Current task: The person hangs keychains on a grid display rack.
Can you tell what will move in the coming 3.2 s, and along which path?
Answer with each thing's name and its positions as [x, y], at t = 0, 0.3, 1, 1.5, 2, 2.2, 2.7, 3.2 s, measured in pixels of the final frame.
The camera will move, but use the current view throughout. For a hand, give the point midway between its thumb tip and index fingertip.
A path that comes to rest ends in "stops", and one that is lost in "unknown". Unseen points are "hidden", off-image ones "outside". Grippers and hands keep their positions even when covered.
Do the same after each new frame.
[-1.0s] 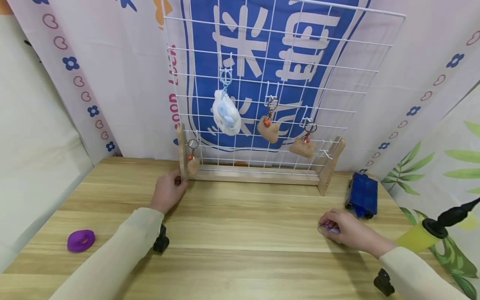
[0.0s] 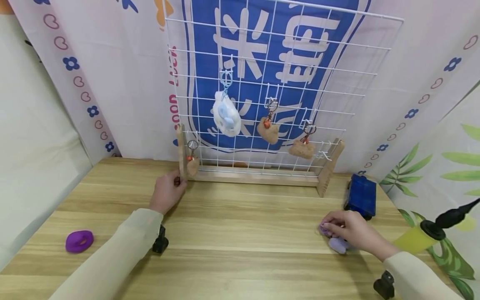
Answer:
purple plush keychain: [337, 242] [340, 240] [325, 218] [324, 194] [323, 179] [320, 177] [317, 176] [314, 176]
right hand: [315, 226] [321, 218] [327, 199] [328, 177] [330, 163] [326, 161] [322, 162] [320, 162]

